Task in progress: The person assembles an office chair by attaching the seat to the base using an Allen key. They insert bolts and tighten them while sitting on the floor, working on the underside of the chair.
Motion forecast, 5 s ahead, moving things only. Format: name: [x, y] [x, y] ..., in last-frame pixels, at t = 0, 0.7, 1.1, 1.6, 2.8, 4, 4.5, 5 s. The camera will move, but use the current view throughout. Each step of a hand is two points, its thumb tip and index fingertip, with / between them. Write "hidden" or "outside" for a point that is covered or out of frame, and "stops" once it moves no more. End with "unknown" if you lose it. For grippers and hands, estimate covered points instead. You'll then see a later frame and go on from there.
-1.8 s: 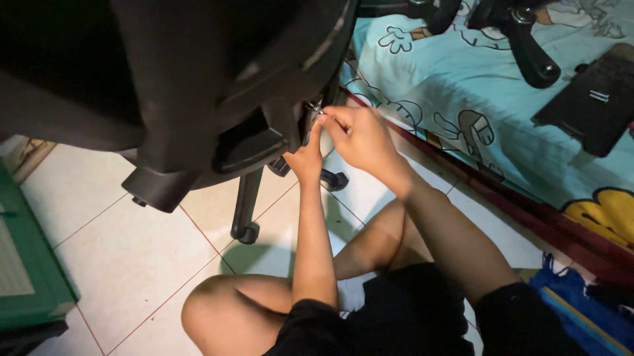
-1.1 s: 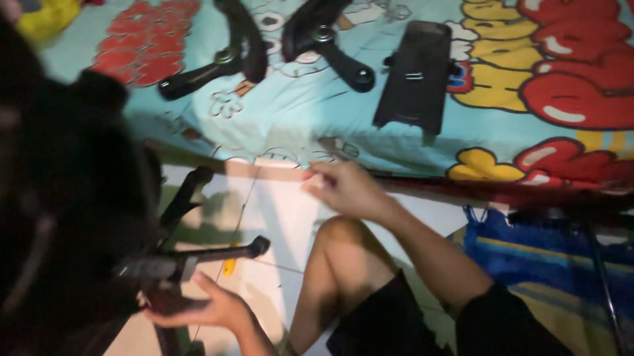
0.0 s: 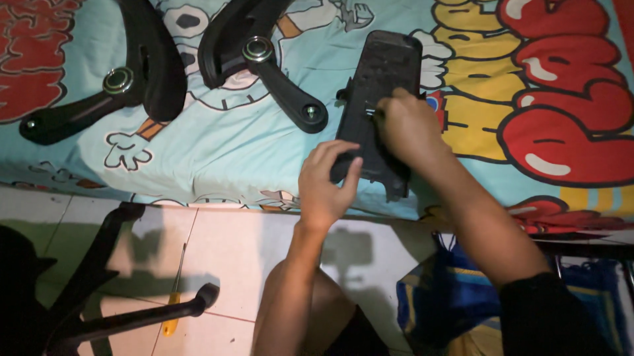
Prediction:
black office chair: [35, 302] [35, 302] [35, 302] outside outside outside outside outside
silver bolt: [371, 110] [213, 250] outside outside outside hidden [72, 334] [65, 339]
left hand: [359, 162]/[354, 149] outside outside outside outside outside outside outside
right hand: [379, 118]/[382, 115] [278, 245]/[279, 236] outside outside outside outside outside outside

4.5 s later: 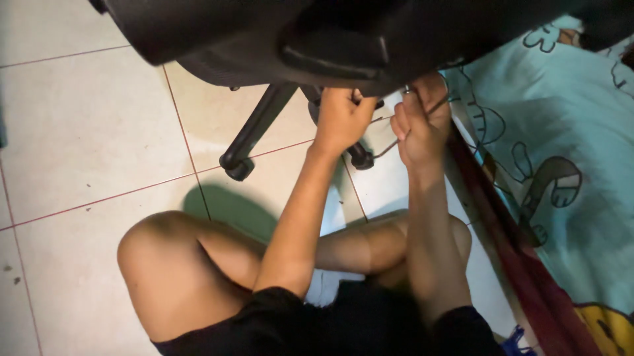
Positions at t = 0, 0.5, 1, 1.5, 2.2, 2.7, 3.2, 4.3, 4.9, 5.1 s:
black office chair: [317, 44] [319, 26] [327, 11] [325, 7] [322, 8] [324, 13] [335, 9] stops
left hand: [375, 84]/[372, 90] [372, 84]/[369, 84] [374, 88]/[372, 80] [380, 92]/[379, 72] [374, 90]/[374, 77] [373, 83]/[370, 83] [372, 81]/[371, 82] [392, 106]/[386, 89] [390, 105]/[383, 96] [390, 107]/[384, 95]
right hand: [410, 95]/[415, 85] [396, 98]/[404, 81] [402, 103]/[403, 95] [407, 99]/[405, 91] [402, 103]/[409, 96] [403, 96]/[403, 101] [396, 98]/[403, 92] [403, 105]/[405, 107] [401, 102]/[400, 106] [406, 100]/[397, 108]

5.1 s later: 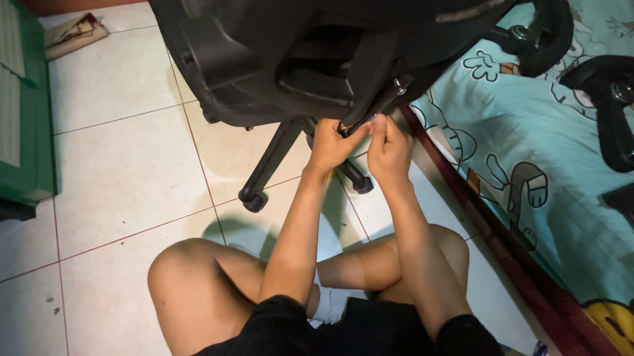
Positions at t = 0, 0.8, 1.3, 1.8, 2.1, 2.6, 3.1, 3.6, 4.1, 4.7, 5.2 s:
black office chair: [319, 64] [320, 66] [319, 65] [316, 64] [316, 64] [319, 62] [312, 59] [314, 60] [311, 67] [298, 65] [285, 60]
silver bolt: [375, 118] [376, 122] [374, 119] [372, 119] [371, 120] [365, 124] [358, 128] [351, 132] [353, 133] hidden hidden
left hand: [368, 127]/[362, 119] [367, 128]/[361, 121] [366, 129]/[358, 129] [363, 130]/[358, 129] [362, 130]/[355, 131] [359, 133]/[356, 127] [350, 136]/[347, 129] [348, 139]/[344, 131] [344, 140]/[342, 126] [348, 117]/[307, 97] [346, 113]/[312, 102]
right hand: [377, 118]/[373, 127] [374, 122]/[376, 125] [375, 123]/[373, 126] [371, 122]/[371, 128] [372, 123]/[371, 126] [366, 124]/[367, 132] [358, 126]/[359, 133] [349, 134]/[355, 140] [347, 136]/[356, 141] [379, 118]/[419, 96] [393, 89]/[403, 73]

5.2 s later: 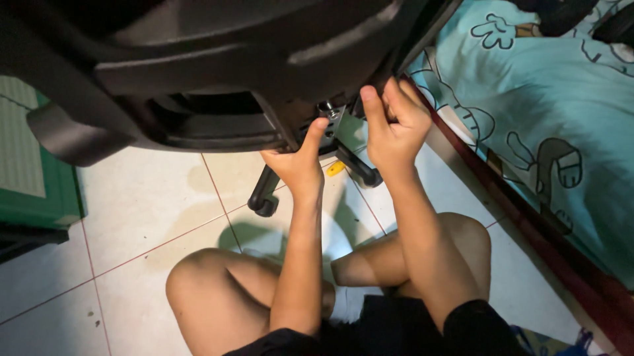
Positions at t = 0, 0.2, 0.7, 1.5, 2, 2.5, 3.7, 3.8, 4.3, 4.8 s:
black office chair: [243, 74] [248, 72] [250, 74] [256, 77] [255, 80] [254, 79] [243, 39] stops
silver bolt: hidden hidden hidden [334, 140] [338, 135] [337, 138] [337, 138] [337, 137] [295, 122] [295, 122]
left hand: [322, 119]/[285, 111] [322, 120]/[283, 111] [324, 120]/[286, 112] [327, 121]/[296, 114] [330, 120]/[302, 117] [329, 121]/[301, 117] [315, 148]/[283, 133] [310, 153]/[282, 139] [315, 165]/[306, 156] [385, 191]/[390, 179]
right hand: [366, 87]/[376, 67] [370, 92]/[380, 71] [375, 97]/[386, 76] [335, 144]/[342, 139] [337, 140]/[345, 144] [336, 144]/[347, 136] [336, 144]/[346, 145] [335, 144]/[346, 141] [331, 146]/[343, 151] [430, 161]/[416, 186]

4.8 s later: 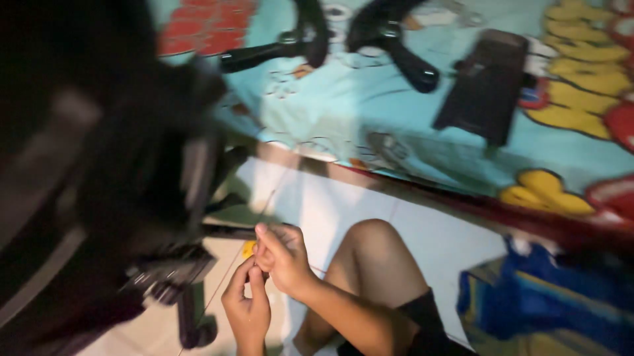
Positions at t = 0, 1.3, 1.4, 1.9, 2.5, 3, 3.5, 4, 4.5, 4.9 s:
Allen key: hidden [421, 66] [416, 67] [387, 109] [234, 294] [160, 334] [162, 322] [167, 318] [166, 330] [161, 335]
silver bolt: hidden [466, 31] [469, 32] [455, 47] [214, 331] outside [41, 317] [24, 319] outside [2, 340]
left hand: [258, 269]/[257, 255] [423, 77]/[432, 71] [421, 76]/[430, 72] [405, 119]/[407, 113] [259, 286]/[262, 280] [162, 331]/[184, 311] [159, 325]/[192, 306] [175, 317]/[195, 305] [173, 326]/[192, 314] [171, 331]/[189, 318]
right hand: [264, 228]/[269, 253] [448, 71]/[445, 66] [448, 71]/[448, 67] [428, 118]/[422, 112] [278, 295]/[272, 283] [186, 296]/[178, 287] [170, 271]/[165, 262] [159, 271]/[155, 260] [140, 277]/[136, 271] [139, 277]/[139, 268]

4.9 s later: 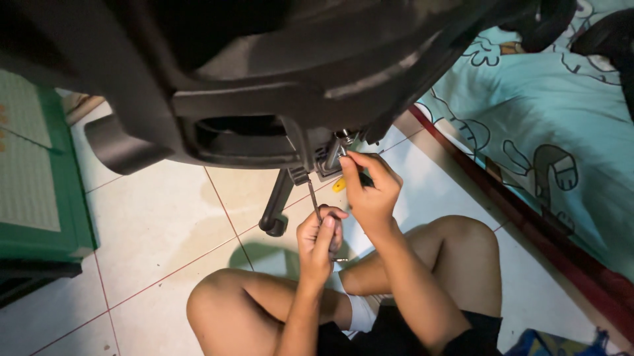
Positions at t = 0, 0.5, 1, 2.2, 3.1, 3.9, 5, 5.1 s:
black office chair: [272, 87] [272, 87] [272, 87] [272, 87] [268, 77] [231, 88] [275, 9] [266, 7]
Allen key: [318, 216] [318, 219] [314, 221] [289, 185] [273, 152] [232, 113] [246, 154] [242, 146]
left hand: [330, 218]/[343, 218] [329, 221]/[342, 220] [326, 222]/[339, 221] [311, 186]/[315, 177] [314, 146]/[281, 116] [279, 118]/[244, 94] [251, 128]/[242, 152] [252, 128]/[246, 153]
right hand: [344, 159]/[351, 152] [348, 150]/[351, 160] [343, 148]/[350, 159] [346, 145]/[350, 153] [378, 133]/[404, 96] [342, 108]/[349, 79] [357, 25]/[358, 28] [344, 27]/[344, 22]

